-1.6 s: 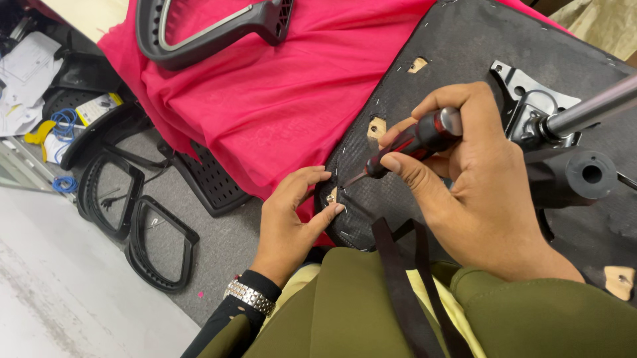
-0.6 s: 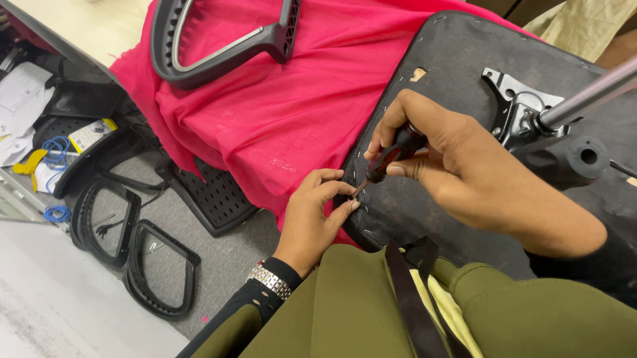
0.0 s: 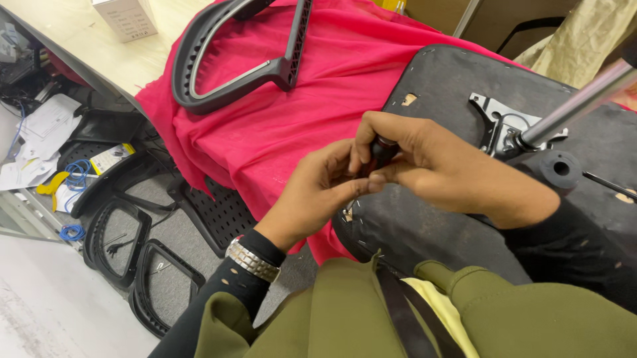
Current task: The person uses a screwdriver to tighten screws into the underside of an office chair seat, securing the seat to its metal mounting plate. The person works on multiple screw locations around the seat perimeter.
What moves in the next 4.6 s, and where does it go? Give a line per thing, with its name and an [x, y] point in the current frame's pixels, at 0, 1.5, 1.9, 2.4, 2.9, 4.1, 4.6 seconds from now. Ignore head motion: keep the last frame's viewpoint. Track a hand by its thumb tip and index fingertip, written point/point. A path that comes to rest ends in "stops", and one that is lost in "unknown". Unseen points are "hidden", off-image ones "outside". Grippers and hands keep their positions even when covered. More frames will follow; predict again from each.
red and black screwdriver: [372, 163] [365, 178] [374, 159] [372, 157] [377, 164] [366, 163] [374, 159]
left hand: [377, 186]/[368, 167] [371, 192]/[367, 171] [371, 178]/[379, 165] [369, 188]/[364, 167] [356, 219]/[349, 205] [364, 192]/[373, 168] [372, 181]/[362, 159]
right hand: [375, 179]/[365, 165] [357, 95]/[373, 154] [352, 120]/[378, 122] [360, 170]/[379, 138] [369, 181]/[375, 152] [369, 176]/[357, 149] [388, 170]/[364, 145]

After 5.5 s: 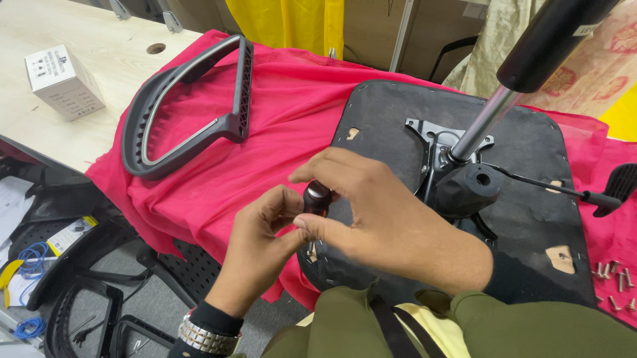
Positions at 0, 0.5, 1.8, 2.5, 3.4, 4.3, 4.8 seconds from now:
red and black screwdriver: [316, 203] [311, 205] [306, 200] [303, 204] [309, 210] [301, 208] [307, 198]
left hand: [319, 228]/[314, 207] [335, 257]/[322, 232] [315, 256]/[303, 228] [314, 254]/[308, 247] [314, 257]/[310, 247] [316, 257]/[309, 247] [320, 262]/[308, 251]
right hand: [312, 223]/[299, 187] [310, 215]/[298, 189] [304, 211]/[294, 181] [305, 202]/[295, 171] [307, 202]/[298, 176] [303, 208]/[293, 186] [302, 209]/[296, 180]

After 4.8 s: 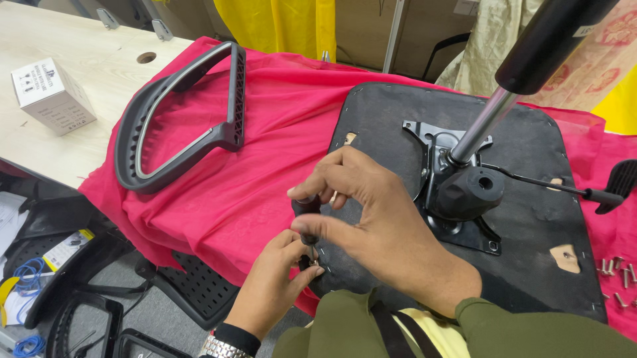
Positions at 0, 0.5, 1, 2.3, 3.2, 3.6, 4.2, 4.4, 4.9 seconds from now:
red and black screwdriver: [307, 213] [316, 222] [313, 218] [308, 220] [313, 234] [315, 234] [310, 208] [317, 211] [303, 207]
left hand: [322, 273]/[309, 263] [321, 276]/[313, 263] [321, 274]/[312, 263] [319, 274]/[316, 260] [320, 274]/[314, 262] [320, 274]/[314, 263] [319, 230]/[320, 195] [327, 236]/[323, 200] [309, 238]/[315, 197]
right hand: [301, 225]/[294, 195] [316, 214]/[302, 185] [318, 208]/[303, 179] [312, 213]/[302, 183] [305, 220]/[303, 193] [306, 223]/[304, 196] [306, 224]/[297, 191] [303, 224]/[300, 189] [301, 218]/[290, 186]

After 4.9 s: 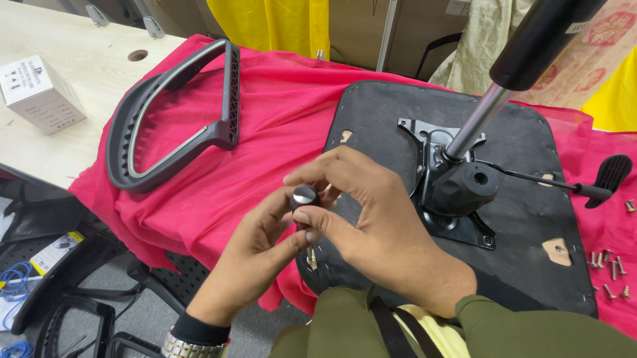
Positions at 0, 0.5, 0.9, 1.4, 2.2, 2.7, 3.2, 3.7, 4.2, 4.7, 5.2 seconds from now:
red and black screwdriver: [304, 205] [296, 209] [310, 209] [314, 210] [311, 221] [308, 203] [304, 210] [299, 209] [303, 202] [307, 204] [308, 216]
left hand: [310, 236]/[315, 195] [303, 240]/[314, 199] [319, 246]/[319, 205] [325, 244]/[321, 197] [319, 240]/[320, 207] [313, 272]/[304, 246] [316, 270]/[308, 258] [313, 271]/[305, 260] [310, 270]/[309, 255] [308, 267]/[301, 257] [310, 267]/[307, 255]
right hand: [303, 216]/[292, 184] [293, 222]/[276, 188] [292, 221]/[286, 187] [302, 223]/[288, 188] [306, 237]/[292, 205] [300, 214]/[291, 190] [306, 204]/[292, 175] [304, 208]/[290, 181] [299, 211]/[294, 183] [294, 216]/[292, 189] [307, 206]/[298, 178]

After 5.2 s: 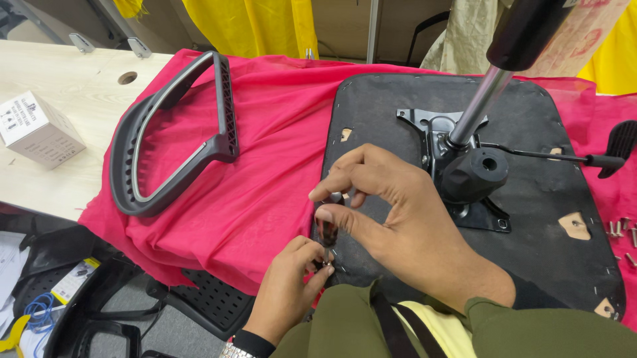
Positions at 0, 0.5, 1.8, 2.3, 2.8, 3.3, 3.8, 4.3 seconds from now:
red and black screwdriver: [327, 228] [325, 218] [327, 217] [326, 218] [361, 205] [373, 188] stops
right hand: [325, 218]/[313, 191] [327, 215]/[311, 182] [325, 208]/[315, 181] [325, 214]/[314, 184] [373, 186]/[376, 168] [379, 230]/[383, 220] [378, 232]/[378, 223] [379, 232]/[379, 224]

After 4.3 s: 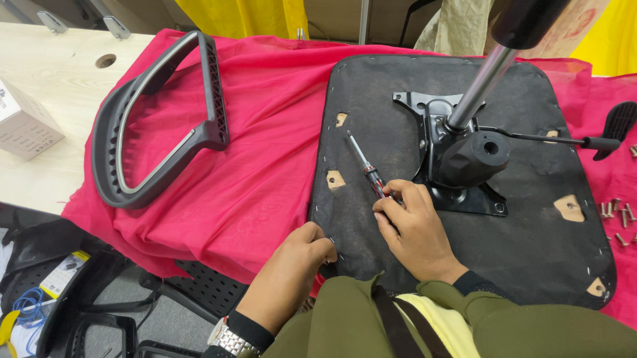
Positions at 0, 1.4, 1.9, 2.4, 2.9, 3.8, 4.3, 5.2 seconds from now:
silver screw: [330, 244] [326, 248] stops
left hand: [323, 261]/[332, 256] [336, 260]/[318, 247] [332, 264]/[322, 247] [332, 263]/[327, 245] [333, 256]/[326, 249] [332, 264]/[334, 243] [333, 256]/[331, 251] [335, 266]/[327, 252]

